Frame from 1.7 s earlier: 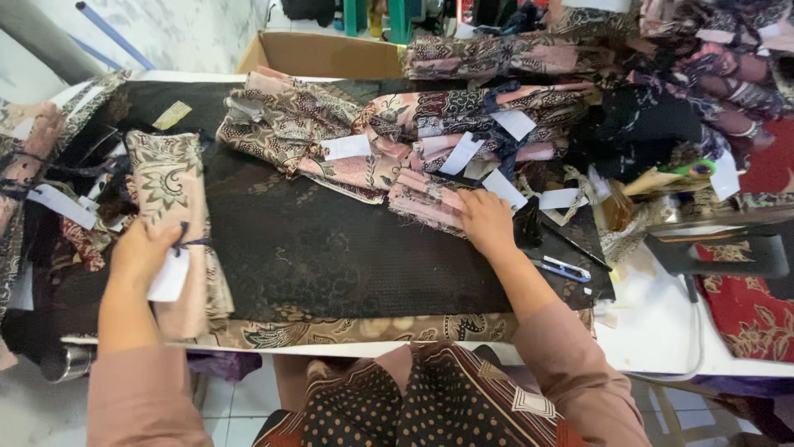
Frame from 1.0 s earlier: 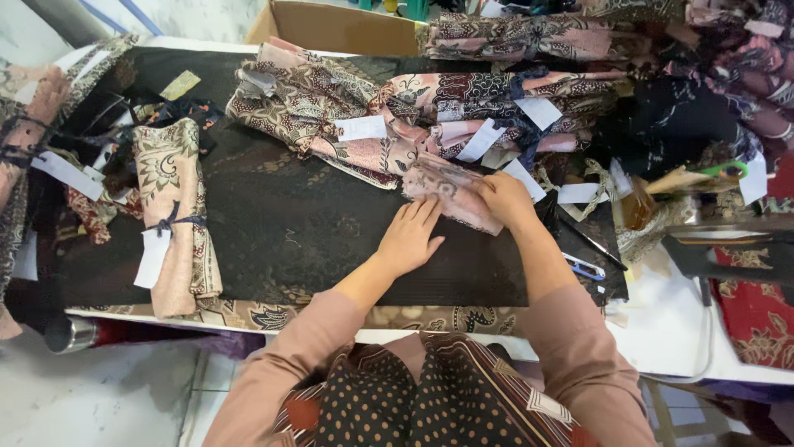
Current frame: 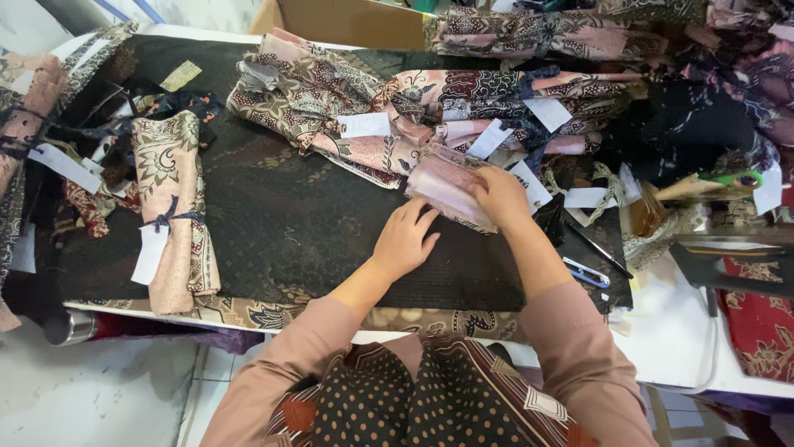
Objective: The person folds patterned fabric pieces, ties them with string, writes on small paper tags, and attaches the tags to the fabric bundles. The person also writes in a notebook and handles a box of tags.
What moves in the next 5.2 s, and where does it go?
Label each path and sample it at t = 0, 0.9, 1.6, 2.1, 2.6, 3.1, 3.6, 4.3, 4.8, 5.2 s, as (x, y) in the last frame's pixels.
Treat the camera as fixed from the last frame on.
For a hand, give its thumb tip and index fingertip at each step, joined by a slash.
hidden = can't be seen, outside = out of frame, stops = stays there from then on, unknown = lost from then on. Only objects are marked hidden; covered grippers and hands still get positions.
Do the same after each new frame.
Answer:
stack of narrow pale pink fabric pieces: (452, 186) (461, 183) (475, 183) (480, 185) (469, 190) (465, 198) (447, 211) (416, 197) (421, 234) (429, 238)
left hand: (436, 237)/(435, 210) (441, 220)/(445, 177) (440, 173)/(451, 153) (446, 177)/(450, 169) (440, 180)/(442, 171) (453, 187)/(446, 176) (444, 207)/(444, 192) (426, 220)/(430, 203) (405, 231)/(411, 205) (416, 234)/(419, 212)
right hand: (470, 189)/(476, 175) (481, 180)/(480, 181) (455, 217)/(463, 191) (465, 212)/(465, 190) (461, 215)/(466, 200) (471, 215)/(474, 192) (463, 220)/(479, 206) (420, 254)/(436, 207) (440, 250)/(438, 218) (449, 242)/(445, 214)

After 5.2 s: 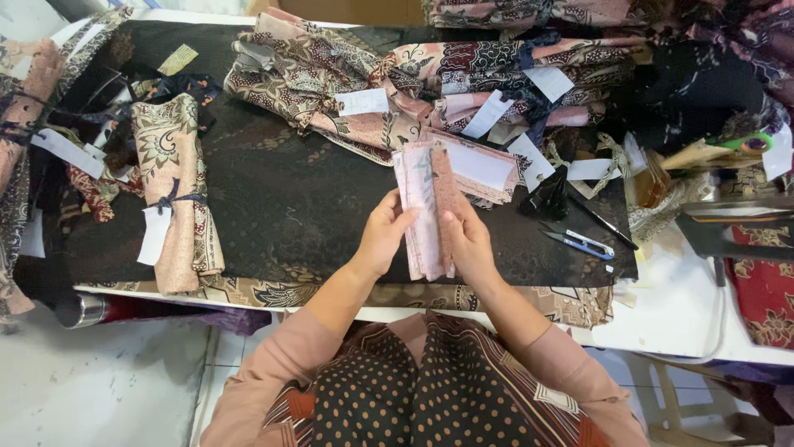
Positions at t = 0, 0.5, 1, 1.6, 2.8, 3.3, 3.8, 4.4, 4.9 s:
stack of narrow pale pink fabric pieces: (427, 209) (414, 204) (426, 218) (387, 245) (275, 211) (302, 201) stops
stack of pink batik pieces with white rectangle on top: (479, 168) (479, 168) (479, 168) (479, 168) (450, 156) (459, 141) (432, 199) (437, 183) (381, 50)
left hand: (416, 209)/(418, 187) (421, 212)/(420, 209) (411, 207)/(406, 197) (375, 230)/(378, 208) (285, 196)/(280, 160) (301, 210)/(296, 176) unknown
right hand: (449, 215)/(445, 188) (429, 229)/(443, 189) (454, 208)/(446, 197) (412, 230)/(406, 240) (459, 175)/(464, 162) (450, 153)/(449, 147) (426, 192)/(431, 180) (443, 185)/(435, 168) (406, 75)/(397, 52)

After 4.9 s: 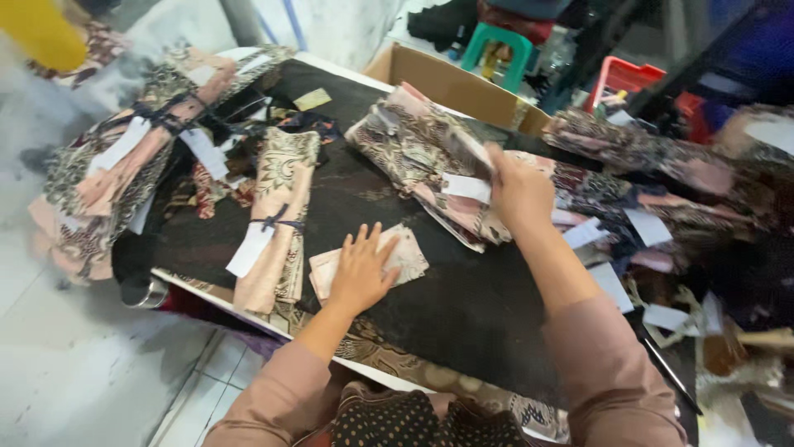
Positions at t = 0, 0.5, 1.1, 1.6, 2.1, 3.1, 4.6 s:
stack of pink batik pieces with white rectangle on top: (478, 155) (426, 173) stops
red-covered notebook: hidden hidden outside outside (734, 84) (475, 306) (474, 297)
black pen: (670, 370) (670, 370) (670, 370) (670, 370) (670, 370) hidden (688, 356)
left hand: (397, 268)/(395, 235) (395, 280)/(389, 245) (377, 277)/(373, 246) (381, 279)/(378, 245) (384, 265)/(375, 227) (396, 300)/(392, 272) (428, 329)/(420, 288)
right hand: (492, 177)/(488, 158) (478, 156)/(481, 135) outside unknown

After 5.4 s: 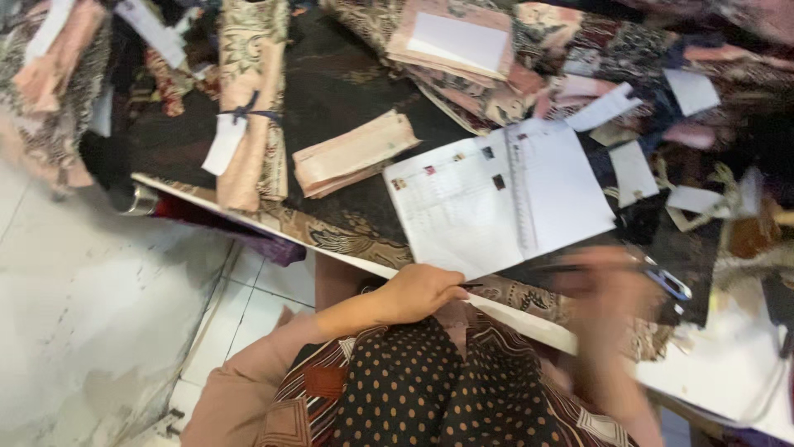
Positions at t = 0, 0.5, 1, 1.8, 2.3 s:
black pen: (583, 267) (515, 228) (506, 226) (499, 232) (499, 228)
left hand: (463, 288)/(454, 284) (445, 239)/(451, 222) (442, 247)/(444, 233) (441, 247)/(441, 235) (421, 221)/(422, 216)
right hand: (608, 259)/(581, 265) (496, 204)/(491, 199) (476, 205)/(481, 203) (472, 210)/(478, 207) (473, 207)/(477, 200)

